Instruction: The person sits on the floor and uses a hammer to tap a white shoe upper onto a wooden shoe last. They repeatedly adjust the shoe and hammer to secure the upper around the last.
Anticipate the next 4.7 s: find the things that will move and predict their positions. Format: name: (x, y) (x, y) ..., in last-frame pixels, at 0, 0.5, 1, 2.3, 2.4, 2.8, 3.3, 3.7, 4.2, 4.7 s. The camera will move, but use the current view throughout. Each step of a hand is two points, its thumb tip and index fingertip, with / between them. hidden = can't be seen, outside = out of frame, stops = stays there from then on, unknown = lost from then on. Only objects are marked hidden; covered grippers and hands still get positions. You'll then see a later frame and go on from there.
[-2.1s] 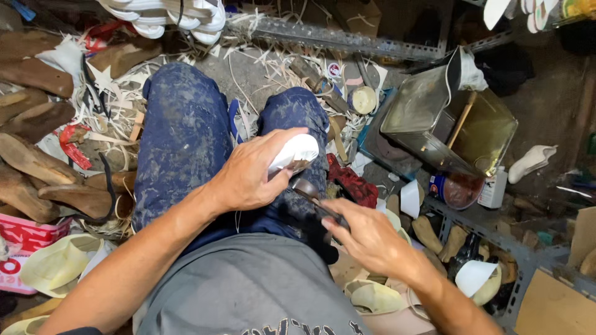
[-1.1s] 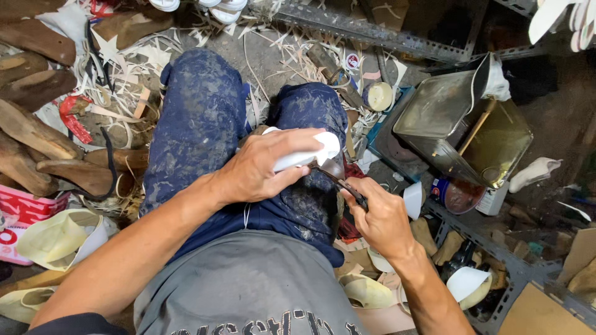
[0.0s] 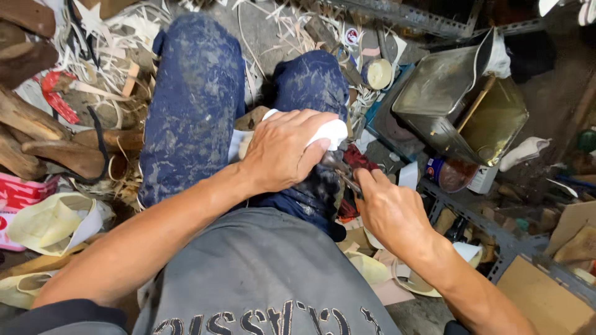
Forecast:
white shoe upper on wooden last: (291, 136) (309, 119) (303, 132) (308, 122) (306, 123) (314, 139) (309, 123) (309, 120) (310, 138) (297, 141)
metal lasting pliers: (345, 175) (344, 149) (366, 152) (343, 152) (339, 156) (338, 177) (347, 156) (346, 150) (332, 175) (326, 214)
left hand: (327, 144)/(337, 117) (317, 117)/(331, 93) (331, 138)/(344, 112) (322, 120)/(335, 105) (321, 122)/(335, 107) (332, 143)/(341, 121) (318, 125)/(332, 105) (318, 120)/(332, 104) (326, 143)/(336, 125) (351, 152)/(345, 137)
right hand: (362, 198)/(361, 184) (360, 169)/(347, 157) (397, 167)/(378, 159) (351, 167)/(346, 157) (343, 171)/(344, 160) (347, 193)/(349, 182) (357, 166)/(347, 168) (355, 159)/(347, 166) (332, 189)/(331, 188) (363, 218)/(351, 168)

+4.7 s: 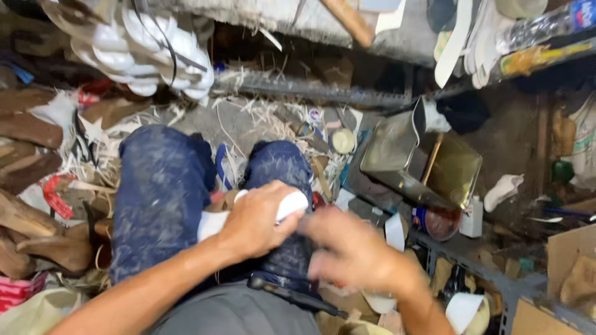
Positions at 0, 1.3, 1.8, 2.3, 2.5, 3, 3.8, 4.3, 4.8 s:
white shoe upper on wooden last: (253, 210) (240, 217) (250, 214) (252, 214) (248, 214) (247, 213) (269, 202) (255, 201) (251, 200)
wooden-handled cobbler's hammer: (346, 20) (352, 213) (371, 198) (356, 191) (341, 205) (343, 209) (367, 203) (334, 205) (333, 203)
left hand: (300, 214)/(296, 202) (293, 214)/(290, 197) (297, 214)/(293, 194) (299, 216)/(292, 198) (294, 217)/(293, 201) (295, 215)/(293, 199) (289, 202)/(284, 182) (271, 176)/(269, 159) (266, 175)/(265, 159)
right hand: (308, 271)/(298, 227) (323, 220)/(315, 198) (346, 200)/(340, 194) (338, 203)/(328, 180) (327, 217)/(315, 198) (328, 217)/(315, 194) (355, 204)/(349, 222) (302, 205)/(303, 211) (298, 203)/(299, 196)

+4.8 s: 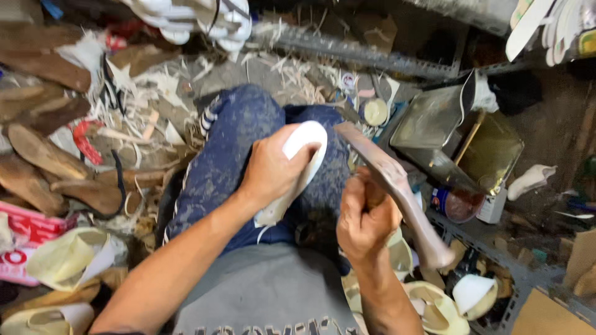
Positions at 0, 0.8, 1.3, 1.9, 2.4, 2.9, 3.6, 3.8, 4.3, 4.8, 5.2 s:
white shoe upper on wooden last: (294, 169) (293, 174) (279, 177) (283, 174) (277, 180) (288, 186) (284, 190) (279, 187) (297, 187) (296, 183) (294, 183)
wooden-handled cobbler's hammer: (386, 182) (338, 178) (396, 190) (415, 205) (375, 182) (389, 206) (396, 250) (397, 243) (437, 218) (435, 232) (402, 214)
left hand: (313, 145)/(312, 127) (310, 148)/(310, 127) (323, 202)/(313, 145) (329, 187)/(309, 141) (325, 189)/(308, 142) (322, 194)/(319, 154) (340, 205)/(327, 190) (334, 209)/(325, 189) (352, 203)/(340, 177) (348, 197)/(339, 181) (339, 194)/(338, 183)
right hand: (347, 178)/(347, 171) (318, 179)/(330, 181) (394, 189)/(396, 169) (384, 199)/(387, 185) (354, 171)/(355, 175) (375, 215)/(376, 210) (379, 247)/(385, 231) (370, 236)/(370, 221) (414, 218)/(402, 217) (405, 225)/(411, 212) (395, 208)/(374, 189)

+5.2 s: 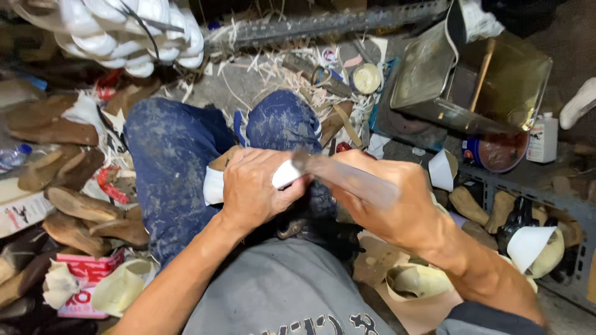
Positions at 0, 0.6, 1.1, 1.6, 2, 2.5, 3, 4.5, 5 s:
white shoe upper on wooden last: (251, 175) (263, 173) (261, 175) (247, 179) (251, 174) (258, 171) (264, 169) (229, 195) (231, 191)
wooden-handled cobbler's hammer: (346, 179) (401, 152) (399, 181) (336, 175) (377, 156) (388, 155) (390, 155) (349, 204) (360, 209)
left hand: (302, 174)/(298, 163) (306, 177)/(297, 162) (308, 185)/(301, 163) (305, 182)/(295, 172) (302, 181)/(296, 166) (301, 179)/(296, 160) (300, 178)/(295, 158) (261, 212)/(256, 188) (249, 212)/(251, 188)
right hand: (339, 174)/(307, 160) (349, 167)/(353, 166) (366, 184)/(366, 164) (331, 178)/(316, 166) (345, 169)/(340, 143) (365, 155)/(366, 172) (352, 166)/(354, 196) (314, 209)/(316, 197) (318, 216)/(324, 194)

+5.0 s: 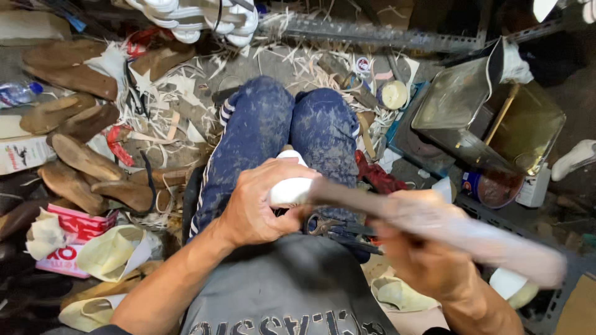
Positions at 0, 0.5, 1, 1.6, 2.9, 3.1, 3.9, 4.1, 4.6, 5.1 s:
white shoe upper on wooden last: (290, 181) (282, 181) (278, 183) (266, 183) (245, 193) (243, 185) (285, 171) (285, 171) (291, 174) (294, 181)
wooden-handled cobbler's hammer: (424, 221) (410, 196) (354, 235) (358, 197) (284, 241) (322, 222) outside outside outside outside
left hand: (302, 204)/(311, 181) (292, 203)/(299, 178) (290, 200)/(297, 177) (270, 201)/(280, 173) (226, 218)/(240, 190) (223, 218)/(237, 189) (263, 220)/(257, 184) (277, 180)/(257, 145) (278, 144)/(277, 128) (303, 138)/(293, 105)
right hand: (379, 221)/(386, 201) (375, 203)/(373, 182) (322, 231)/(295, 202) (330, 201)/(329, 187) (290, 236)/(289, 237) (298, 226)/(300, 210) outside outside (314, 147)/(318, 121) (312, 128)/(315, 105)

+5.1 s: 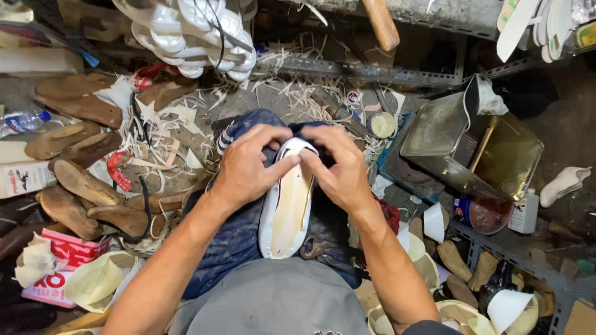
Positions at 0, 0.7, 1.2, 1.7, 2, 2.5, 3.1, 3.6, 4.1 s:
white shoe upper on wooden last: (288, 199) (291, 199) (293, 231) (317, 176) (325, 179) (290, 177) (279, 232) (311, 173) (289, 150)
metal lasting pliers: (326, 253) (326, 253) (368, 261) (348, 241) (360, 249) (317, 236) (335, 273) (339, 241) (311, 202)
left hand: (296, 160)/(288, 130) (302, 185)/(290, 148) (304, 261)/(259, 213) (328, 203)/(318, 132) (326, 201)/(329, 138) (301, 207)/(285, 136) (278, 258)/(247, 206) (318, 205)/(304, 130) (302, 178)/(283, 106)
right hand: (304, 151)/(307, 131) (331, 213)/(338, 187) (366, 255)/(347, 251) (339, 257)/(327, 231) (349, 262)/(338, 265) (319, 247)/(314, 229) (331, 273)/(331, 268) (335, 251)/(319, 225) (313, 212)/(304, 206)

